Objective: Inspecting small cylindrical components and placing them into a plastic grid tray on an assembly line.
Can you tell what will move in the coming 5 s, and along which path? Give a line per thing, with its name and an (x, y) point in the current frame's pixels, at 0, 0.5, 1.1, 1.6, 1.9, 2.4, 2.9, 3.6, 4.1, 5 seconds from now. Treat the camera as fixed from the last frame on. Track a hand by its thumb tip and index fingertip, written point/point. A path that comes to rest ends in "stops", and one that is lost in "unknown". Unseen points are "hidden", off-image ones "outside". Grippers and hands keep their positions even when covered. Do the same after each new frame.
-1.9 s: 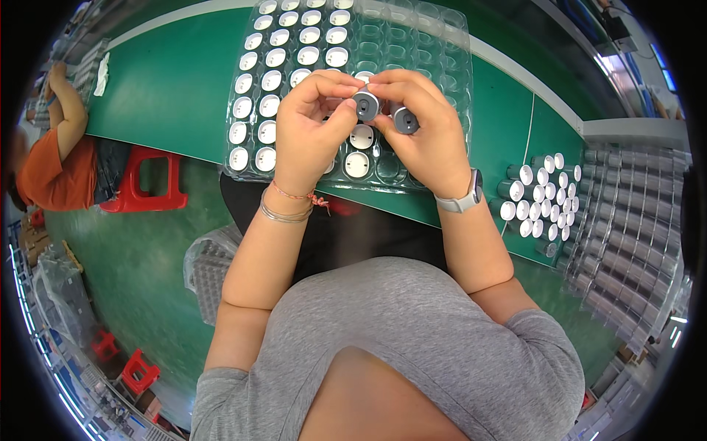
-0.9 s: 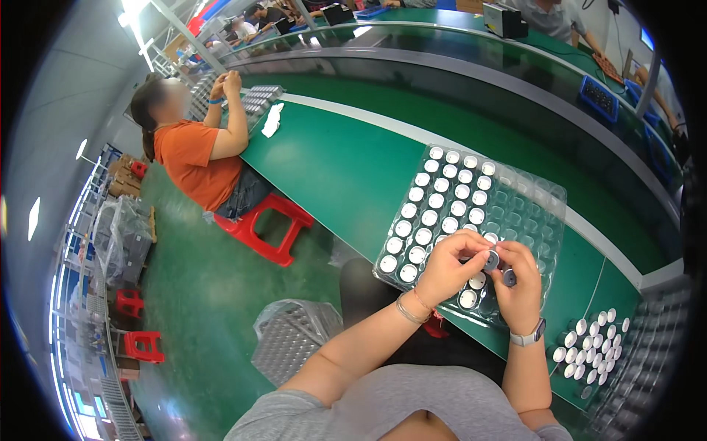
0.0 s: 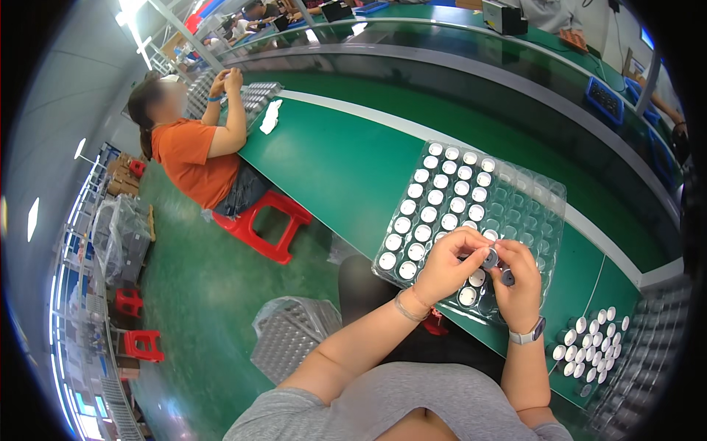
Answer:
gray cylindrical component: (489, 257) (490, 257) (493, 250) (491, 253) (489, 254) (488, 254) (488, 253) (473, 238) (457, 223) (462, 225)
gray cylindrical component: (507, 278) (512, 274) (511, 265) (510, 269) (509, 271) (510, 269) (510, 268) (514, 259) (509, 244) (497, 220)
left hand: (485, 252)/(487, 250) (484, 252)/(488, 247) (475, 250)/(487, 239) (476, 254)/(486, 243) (475, 253)/(483, 244) (485, 274)/(485, 242) (489, 272)/(489, 234) (476, 251)/(470, 223) (445, 220)/(453, 205) (459, 227)/(461, 207)
right hand: (493, 271)/(498, 248) (495, 269)/(501, 247) (489, 263)/(498, 238) (491, 266)/(497, 242) (490, 267)/(497, 243) (491, 267)/(497, 243) (491, 267)/(503, 236) (490, 261)/(505, 253) (496, 250)/(513, 232) (485, 224)/(498, 206)

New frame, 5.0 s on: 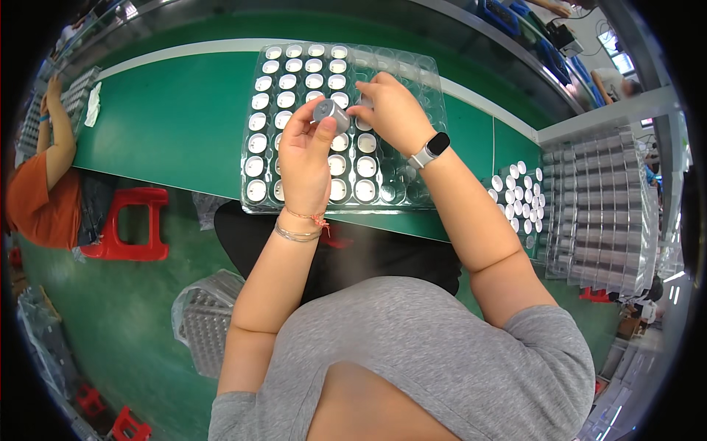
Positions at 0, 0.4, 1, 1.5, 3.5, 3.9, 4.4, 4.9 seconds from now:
gray cylindrical component: (330, 116) (339, 117) (354, 124) (355, 122) (358, 118) (348, 115) (335, 112) (321, 109)
left hand: (327, 117)/(322, 97) (351, 130)/(334, 101) (362, 140)/(350, 109) (364, 138)/(354, 108) (362, 132)/(350, 106) (355, 132)/(346, 105) (334, 121)/(331, 101) (310, 120)/(314, 102)
right hand: (353, 112)/(362, 91) (355, 128)/(363, 85) (371, 126)/(356, 109) (371, 125)/(359, 111) unknown

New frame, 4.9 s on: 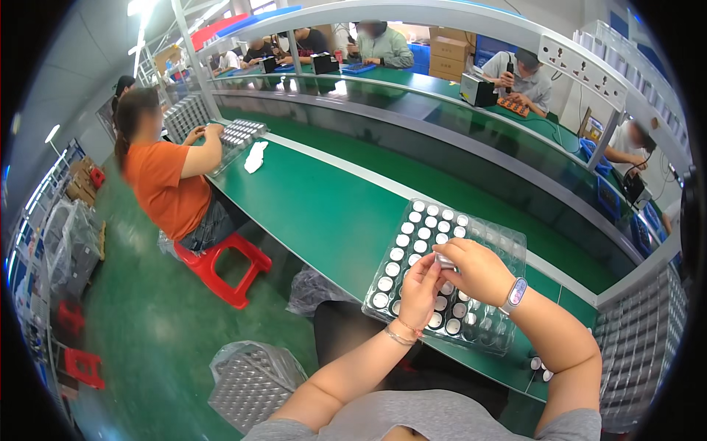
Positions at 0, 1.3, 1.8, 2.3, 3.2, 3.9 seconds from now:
gray cylindrical component: (444, 260) (620, 48) (587, 38) hidden hidden hidden
right hand: (446, 275)/(440, 251) (608, 44)/(615, 29) (583, 37)/(587, 38) (584, 38)/(586, 39) (564, 319)/(573, 317) (560, 329)/(568, 320)

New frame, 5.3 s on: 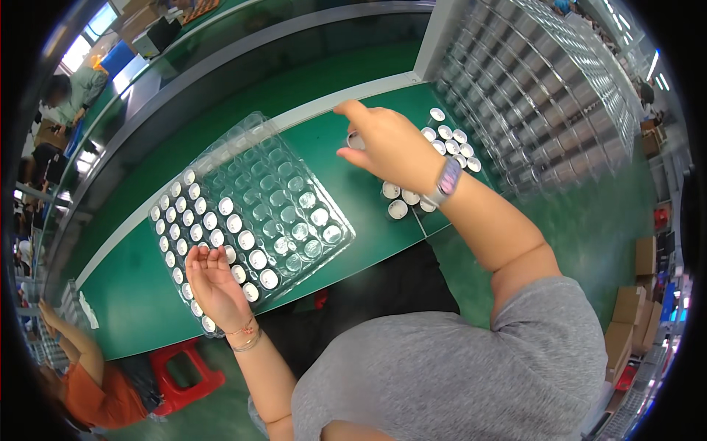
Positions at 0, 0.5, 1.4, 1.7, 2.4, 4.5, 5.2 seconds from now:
gray cylindrical component: (356, 141) (334, 138) stops
gray cylindrical component: hidden hidden (396, 127) (390, 116) (228, 235) hidden (223, 247)
left hand: (193, 264)/(195, 247) (191, 267)/(195, 248) (194, 264)/(198, 247) (197, 263)/(200, 246) (238, 247)/(217, 231) unknown
right hand: (347, 149)/(339, 111) (355, 108)/(358, 87) (401, 137)/(383, 114) (388, 125)/(379, 111) (225, 239)/(218, 232) (249, 238)/(230, 222) (247, 240)/(230, 223)

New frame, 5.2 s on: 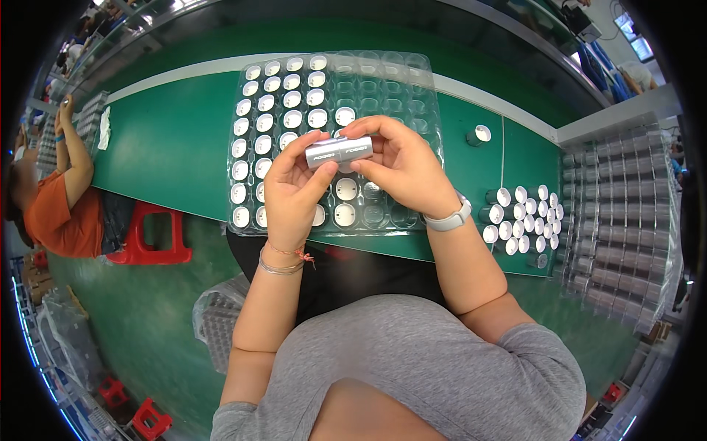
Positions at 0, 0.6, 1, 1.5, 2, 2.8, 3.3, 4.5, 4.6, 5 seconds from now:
gray cylindrical component: (323, 153) (309, 163) (322, 151) (324, 153) (326, 153) (326, 153) hidden (337, 156) (336, 157) (315, 152)
gray cylindrical component: (356, 148) (363, 138) (365, 140) (358, 147) (359, 148) (359, 148) (358, 150) (369, 150) (368, 151) (371, 130)
left hand: (333, 167)/(319, 131) (301, 160)/(298, 140) (327, 163)/(302, 127) (330, 168)/(302, 126) (332, 169)/(305, 124) (332, 170)/(302, 118) unknown
right hand: (355, 164)/(349, 136) (361, 152)/(358, 129) (361, 157)/(359, 116) (360, 165)/(349, 125) (363, 163)/(346, 127) (361, 162)/(342, 130) (361, 165)/(341, 132) (373, 167)/(349, 136) (373, 168)/(348, 135) (370, 147)/(363, 118)

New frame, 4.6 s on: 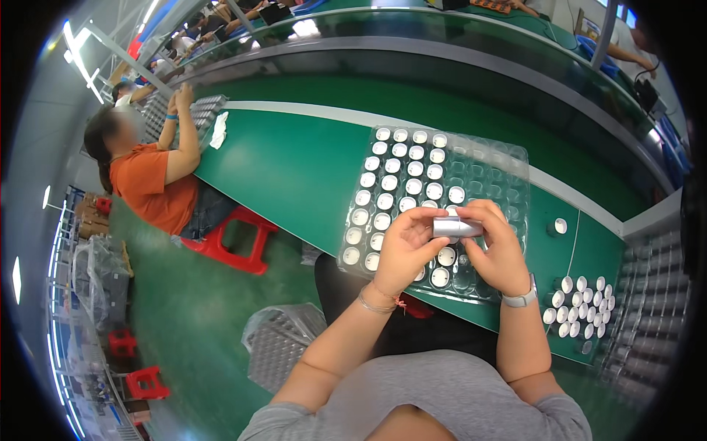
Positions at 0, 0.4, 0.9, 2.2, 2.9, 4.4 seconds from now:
gray cylindrical component: (445, 227) (429, 219) (440, 228) (439, 227) (437, 227) (448, 233)
gray cylindrical component: (471, 228) (476, 210) (465, 223) (460, 228) (458, 229) (475, 235)
left hand: (444, 242)/(440, 208) (430, 228)/(428, 197) (446, 246)/(440, 206) (444, 244)/(443, 211) (443, 243)/(441, 209) (453, 250)/(451, 218)
right hand: (471, 243)/(459, 212) (472, 225)/(471, 199) (459, 240)/(460, 207) (457, 242)/(456, 215) (456, 244)/(455, 215) (456, 228)/(455, 232)

